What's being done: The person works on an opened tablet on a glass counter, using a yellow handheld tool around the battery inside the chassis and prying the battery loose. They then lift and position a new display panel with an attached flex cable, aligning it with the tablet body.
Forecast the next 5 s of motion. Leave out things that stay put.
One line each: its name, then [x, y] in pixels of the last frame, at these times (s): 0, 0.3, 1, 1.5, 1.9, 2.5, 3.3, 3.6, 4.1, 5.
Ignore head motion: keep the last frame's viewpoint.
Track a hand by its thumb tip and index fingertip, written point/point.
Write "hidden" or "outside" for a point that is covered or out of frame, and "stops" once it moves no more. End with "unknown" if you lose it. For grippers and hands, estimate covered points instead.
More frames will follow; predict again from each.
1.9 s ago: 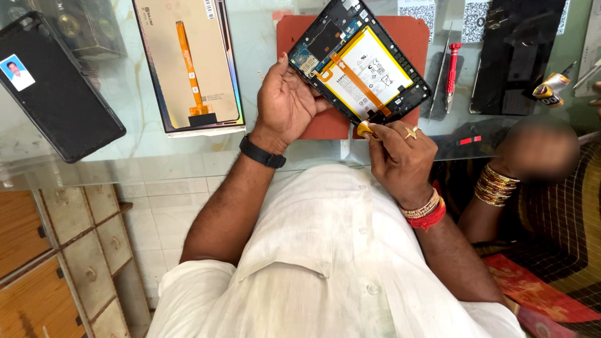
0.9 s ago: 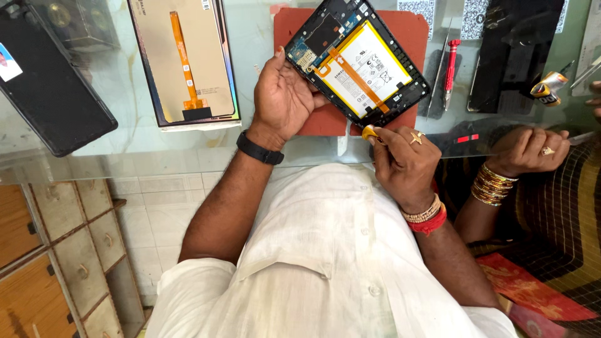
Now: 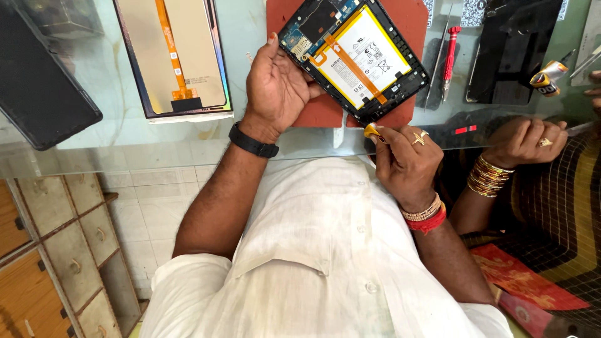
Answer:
yellow glue tube with black nozzle: [372, 131] [373, 133] [377, 138] [379, 142] [381, 141] [382, 141] [381, 142] [386, 141] [390, 142] [469, 105]
left hand: [273, 22]/[319, 16] [272, 25]/[318, 19] [274, 25]/[323, 17] [273, 27]/[323, 20] [273, 28]/[324, 20] [272, 28]/[323, 18] [273, 30]/[323, 18] [273, 30]/[323, 20] [274, 34]/[320, 23] [267, 15]/[317, 7]
right hand: [375, 135]/[379, 130] [376, 136]/[381, 132] [381, 142]/[384, 136] [381, 144]/[384, 138] [385, 144]/[388, 138] [387, 146]/[389, 140] [385, 147]/[387, 141] [391, 149]/[390, 140] [393, 146]/[396, 139] [482, 106]/[472, 100]

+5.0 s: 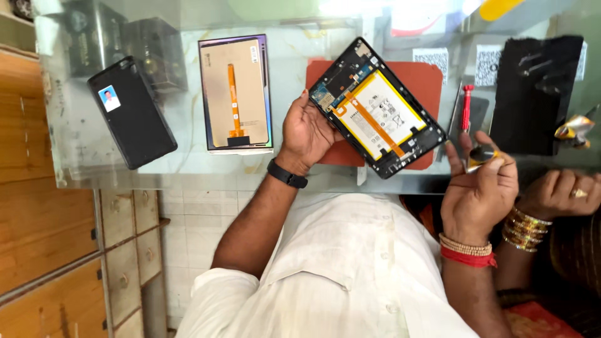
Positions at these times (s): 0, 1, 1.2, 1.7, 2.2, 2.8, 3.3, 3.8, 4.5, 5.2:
opened tablet body with battery: [377, 108] [386, 98] [385, 101] [388, 117] [385, 111] [361, 117] [374, 114] [362, 111] stops
yellow glue tube with black nozzle: [484, 157] [482, 155] [475, 153] [476, 159] [466, 153] [494, 157] [505, 126] [485, 128] stops
left hand: [306, 82]/[345, 76] [323, 34]/[359, 39] [327, 35]/[362, 47] [334, 49]/[368, 61] [333, 43]/[363, 60] [338, 42]/[362, 65] [314, 59]/[337, 64] [292, 135]/[292, 136] [163, 136]/[165, 125] [210, 134]/[212, 131]
right hand: [500, 159]/[490, 153] [505, 151]/[482, 147] [498, 150]/[480, 141] [502, 157]/[482, 147] [490, 150]/[474, 141] [502, 162]/[506, 157] [510, 124]/[523, 127] [520, 157]/[546, 149] [412, 182]/[416, 174] [457, 159]/[457, 155]

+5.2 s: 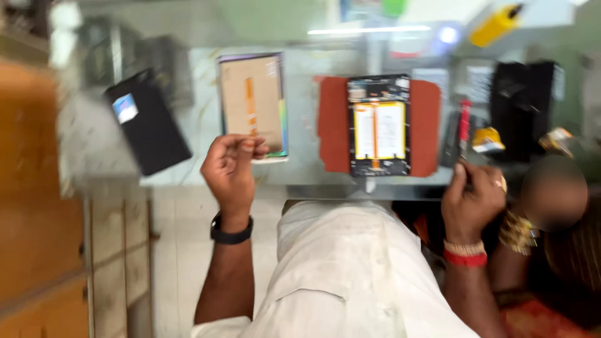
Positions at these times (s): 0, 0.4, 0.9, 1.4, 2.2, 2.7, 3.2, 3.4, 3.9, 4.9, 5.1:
silver display panel with orange flex cable: [253, 105] [253, 105] [253, 105] [253, 105] [247, 106] [263, 113] [239, 111] [230, 109] [205, 132] [293, 144] [294, 137]
left hand: [247, 142]/[247, 140] [195, 153]/[206, 151] [201, 145]/[194, 130] [178, 136]/[187, 143] [204, 133]/[203, 117] [204, 133]/[210, 119] [153, 131]/[168, 109] [153, 135]/[186, 101] [144, 163]/[235, 106] [279, 154]/[323, 119] [282, 146]/[327, 116]
right hand: [461, 166]/[460, 163] [332, 165]/[330, 161] [267, 146]/[270, 140] [282, 128]/[281, 128] [263, 135]/[266, 123] [261, 131]/[271, 127] [256, 135]/[257, 132] [252, 138]/[251, 135] [254, 166]/[249, 160] [440, 125]/[423, 124] [436, 130]/[421, 129]

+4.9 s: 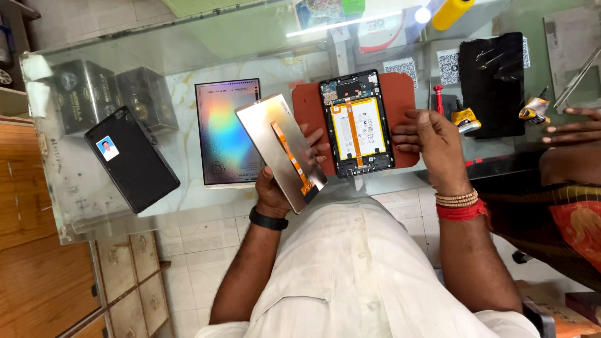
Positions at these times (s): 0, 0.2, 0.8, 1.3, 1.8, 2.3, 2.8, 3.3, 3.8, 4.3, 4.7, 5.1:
opened tablet body with battery: [357, 123] [357, 123] [349, 128] [350, 129] [341, 120] [340, 119] [353, 116] [360, 116] [362, 124] stops
silver display panel with orange flex cable: [282, 153] [283, 146] [273, 118] [291, 80] [281, 56] [137, 103] [143, 219] [183, 238] [188, 209] [210, 190] [172, 206] outside
red work mat: [354, 124] [354, 124] [347, 125] [350, 129] [342, 125] [339, 125] [353, 125] [361, 120] stops
left hand: [267, 168]/[307, 124] [268, 159]/[310, 121] [255, 125]/[306, 104] [269, 72]/[326, 75] [249, 45]/[319, 58] [100, 160]/[195, 75] [130, 281]/[166, 167] [187, 300]/[199, 185] [211, 268]/[193, 164] [231, 253]/[198, 155] [178, 270]/[164, 168] outside
right hand: [423, 111]/[407, 113] [420, 117]/[406, 118] [409, 137]/[397, 132] [400, 168]/[385, 157] [383, 173]/[361, 159] [406, 144]/[421, 129] [402, 58]/[388, 21] [416, 68]/[397, 30] [423, 81]/[409, 53] [302, 158]/[290, 142] [250, 167]/[244, 160] [162, 179]/[160, 174]

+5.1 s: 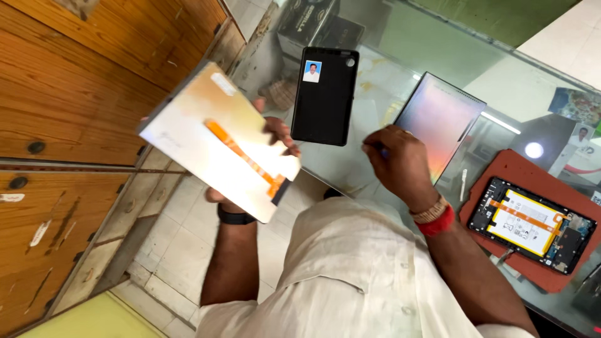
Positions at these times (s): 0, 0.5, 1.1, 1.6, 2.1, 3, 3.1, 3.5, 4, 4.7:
silver display panel with orange flex cable: [223, 143] [232, 123] [269, 106] [246, 121] [267, 108] [267, 104] [265, 107] [265, 119] [234, 123] [299, 112]
black tablet back cover with photo sticker: [325, 96] [329, 104] [346, 114] stops
left hand: [210, 199]/[258, 101] [216, 169]/[268, 94] [252, 151]/[306, 82] [235, 166]/[282, 92] [251, 155]/[308, 91] [249, 151]/[309, 83] [247, 154]/[307, 83] [247, 160]/[303, 94] [271, 99]/[291, 131] [316, 105]/[328, 142]
right hand: [364, 147]/[367, 143] [351, 153]/[351, 151] [384, 140]/[387, 137] [363, 122]/[364, 123] [460, 141]/[460, 143] [422, 124]/[422, 126] [385, 117]/[386, 117] [367, 96]/[369, 97] [442, 133]/[446, 133] [480, 168]/[483, 163]

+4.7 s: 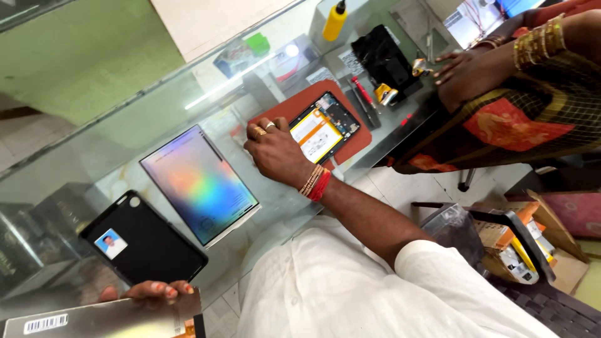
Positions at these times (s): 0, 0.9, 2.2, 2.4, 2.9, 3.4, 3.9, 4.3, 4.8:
silver display panel with orange flex cable: [103, 319] [309, 166] [254, 231] [248, 233] [267, 236] [284, 237] [304, 164] [316, 146] [308, 138]
left hand: [112, 287]/[159, 292] [356, 199]/[289, 136] [304, 250]/[238, 174] [300, 254]/[234, 174] [320, 258]/[252, 173] [341, 240]/[316, 179] [345, 175]/[320, 117] [352, 158]/[301, 96] [357, 155]/[290, 78]
right hand: [252, 149]/[249, 145] [363, 175]/[348, 155] [335, 177]/[332, 167] [333, 179]/[330, 170] [344, 178]/[339, 169] [342, 169]/[343, 154] [347, 120]/[350, 110] [338, 114]/[338, 106] [349, 112]/[346, 114]

